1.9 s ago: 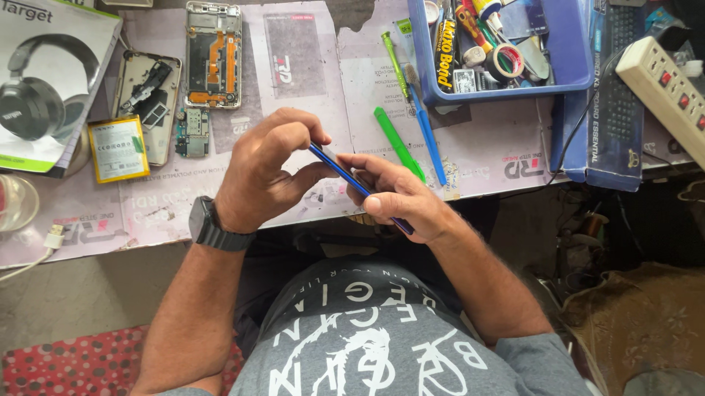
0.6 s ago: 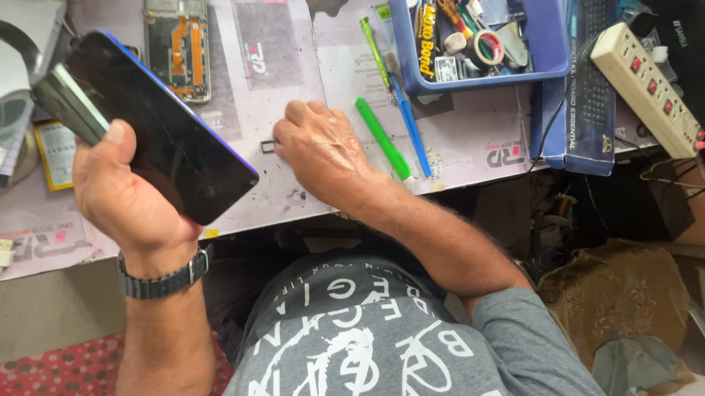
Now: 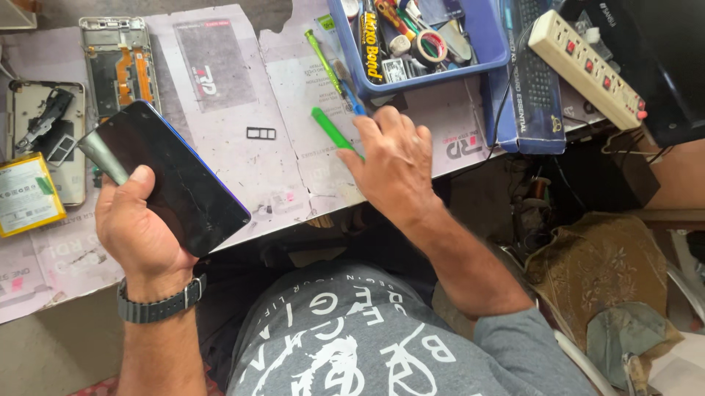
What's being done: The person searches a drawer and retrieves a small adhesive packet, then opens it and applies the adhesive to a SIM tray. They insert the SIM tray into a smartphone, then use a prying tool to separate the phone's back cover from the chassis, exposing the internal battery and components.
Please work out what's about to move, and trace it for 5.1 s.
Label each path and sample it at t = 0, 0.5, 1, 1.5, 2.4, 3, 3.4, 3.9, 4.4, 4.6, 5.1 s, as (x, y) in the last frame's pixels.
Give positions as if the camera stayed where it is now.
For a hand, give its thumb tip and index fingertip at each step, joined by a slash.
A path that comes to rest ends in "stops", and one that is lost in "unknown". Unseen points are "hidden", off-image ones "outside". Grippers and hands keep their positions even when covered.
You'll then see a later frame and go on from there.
smartphone body with black screen: (167, 178) (186, 183) (179, 185) (193, 143) (280, 133) (277, 136) (277, 137) (275, 133) (281, 130) (281, 134) (278, 135)
blue phone back cover: (196, 160) (213, 164) (208, 165) (127, 105) (278, 134) (275, 137) (275, 138) (273, 135) (279, 131) (278, 135) (276, 136)
black SIM tray: (261, 133) (261, 133) (255, 152) (236, 168) (206, 196) stops
green plastic pry tool: (335, 133) (350, 117) (364, 128) stops
left hand: (141, 173)/(140, 134) (165, 180)/(163, 144) (153, 186)/(146, 148) (187, 150)/(184, 130) (246, 116)/(213, 87) (252, 121)/(209, 94) (253, 121)/(208, 97) (252, 121)/(211, 99) (252, 121)/(217, 94) (251, 121)/(218, 96) (248, 122)/(213, 102)
right hand: (340, 150)/(350, 123) (345, 129)/(358, 124) (256, 160)/(256, 148) (221, 205)/(210, 91) (284, 156)/(251, 100) (284, 152)/(245, 109) (282, 150)/(244, 109) stops

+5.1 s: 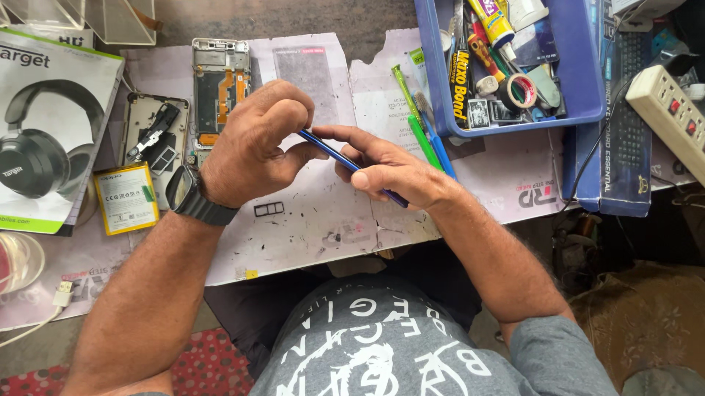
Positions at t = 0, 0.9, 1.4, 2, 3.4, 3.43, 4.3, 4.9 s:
smartphone body with black screen: (352, 166) (355, 165) (361, 165) (361, 168) (356, 183) (356, 183) (359, 181) (360, 105)
blue phone back cover: (350, 167) (353, 166) (359, 166) (359, 169) (351, 184) (351, 184) (357, 182) (359, 105)
left hand: (323, 148)/(296, 131) (328, 147)/(316, 130) (344, 159)/(339, 145) (345, 161)/(339, 147) (351, 186)/(315, 141) (352, 188)/(315, 145) (354, 195)/(312, 133) (334, 145)/(330, 122)
right hand: (359, 184)/(318, 132) (355, 176)/(322, 129) (353, 169)/(323, 131) (355, 170)/(324, 128) (370, 219)/(330, 131) (371, 221)/(331, 132) (377, 225)/(339, 136) (390, 140)/(420, 66)

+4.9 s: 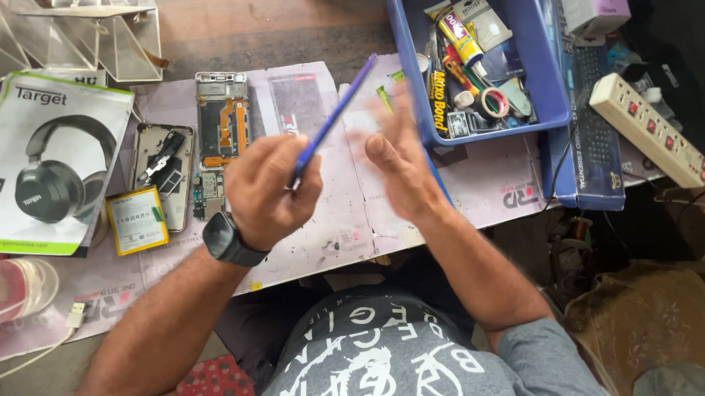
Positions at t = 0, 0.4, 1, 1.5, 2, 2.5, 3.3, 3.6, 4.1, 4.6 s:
smartphone body with black screen: (334, 119) (338, 154) (336, 181) (338, 184) (337, 185) (333, 187) (344, 179) (336, 177) (335, 183) (317, 163)
blue phone back cover: (333, 119) (334, 155) (334, 183) (336, 185) (335, 186) (331, 188) (342, 182) (334, 179) (334, 188) (313, 165)
left hand: (314, 157)/(307, 135) (314, 147)/(282, 106) (315, 171)/(281, 153) (318, 172)/(289, 157) (321, 176)/(282, 157) (318, 172)/(276, 162) (315, 168)/(298, 150) (342, 187)/(326, 166) (341, 192)/(329, 176) (353, 212)/(351, 208)
right hand: (364, 148)/(387, 79) (345, 164)/(316, 115) (344, 206)/(309, 145) (342, 207)/(309, 147) (340, 205)/(305, 151) (335, 205)/(303, 155) (340, 166)/(300, 146) (334, 155)/(304, 140) (333, 159)/(303, 141) (328, 178)/(303, 138)

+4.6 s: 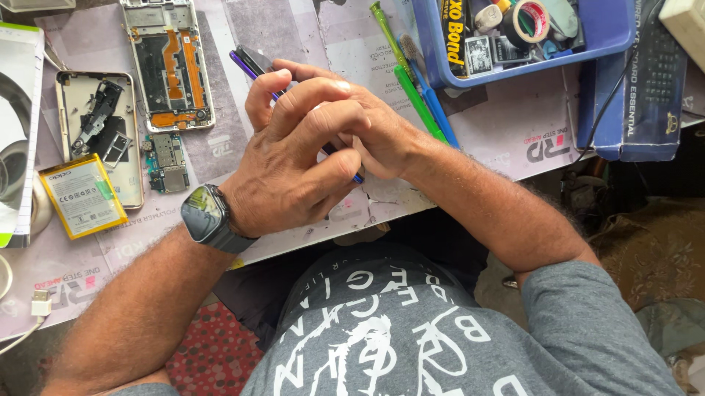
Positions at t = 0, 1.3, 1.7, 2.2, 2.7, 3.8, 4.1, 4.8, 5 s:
smartphone body with black screen: (300, 113) (290, 100) (299, 113) (327, 144) (328, 95) (336, 59) (322, 77) (326, 93) (319, 100)
blue phone back cover: (295, 117) (282, 106) (276, 115) (320, 148) (322, 95) (326, 51) (310, 74) (308, 91) (299, 99)
left hand: (347, 176)/(344, 173) (259, 92)/(240, 7) (325, 153)/(254, 23) (345, 169)/(298, 93) (325, 174)/(305, 87) (297, 130)/(304, 73) (293, 116)/(314, 74) (295, 152)/(329, 97) (288, 149)/(323, 91)
right hand: (315, 132)/(281, 78) (316, 151)/(278, 36) (330, 161)/(292, 32) (345, 194)/(306, 39) (336, 179)/(323, 29) (319, 140)/(322, 8) (322, 172)/(321, 26) (326, 186)/(318, 50) (327, 187)/(312, 62)

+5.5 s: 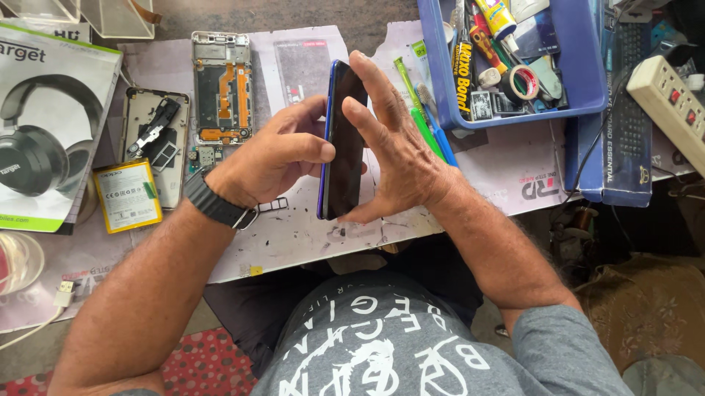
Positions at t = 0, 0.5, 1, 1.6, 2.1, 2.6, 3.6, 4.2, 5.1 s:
smartphone body with black screen: (344, 141) (313, 88) (322, 101) (324, 115) (322, 108) (321, 109) (319, 106) (343, 85) (354, 82)
blue phone back cover: (327, 139) (305, 90) (314, 101) (317, 115) (305, 116) (295, 118) (299, 115) (302, 107) (301, 109)
left hand: (329, 149)/(356, 106) (323, 117)/(305, 72) (327, 123)/(299, 49) (334, 136)/(289, 28) (294, 112)/(290, 39) (291, 106)/(290, 44) (274, 75)/(282, 32) (266, 69)/(288, 39) (257, 71)/(283, 47)
right hand: (339, 221)/(346, 100) (334, 171)/(332, 98) (342, 174)/(336, 94) (352, 178)/(331, 96) (343, 177)/(330, 98) (337, 176)/(328, 102) (354, 164)/(335, 91) (379, 142)/(346, 82) (407, 123)/(355, 83)

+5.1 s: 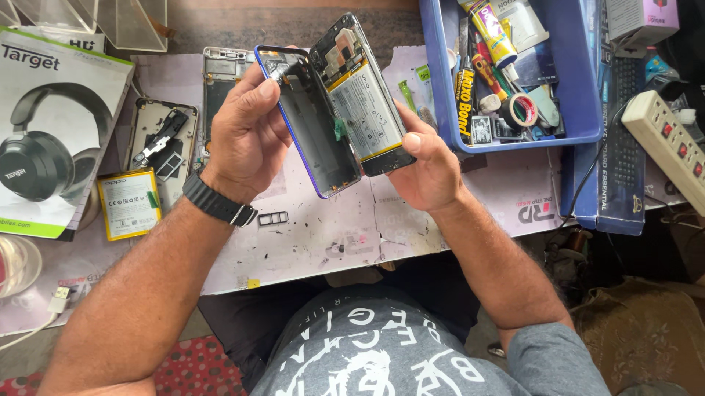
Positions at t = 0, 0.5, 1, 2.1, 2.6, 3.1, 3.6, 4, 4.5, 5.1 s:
smartphone body with black screen: (362, 97) (363, 93) (371, 93) (371, 175) (369, 184) (369, 184) (359, 181) (367, 181) stops
blue phone back cover: (310, 121) (306, 121) (288, 120) (293, 155) (293, 169) (293, 182) (294, 195) (299, 203) (301, 210) (310, 210)
left hand: (269, 84)/(295, 61) (264, 85)/(293, 63) (245, 83)/(292, 55) (266, 102)/(280, 89) unknown
right hand: (414, 139)/(363, 98) (414, 139)/(366, 96) (422, 135)/(366, 92) (395, 203)/(408, 175) (291, 302)/(288, 233) (316, 269)/(308, 259) (362, 239)/(364, 210) (369, 232)/(380, 205) (376, 236)/(385, 206) (374, 238)/(393, 199)

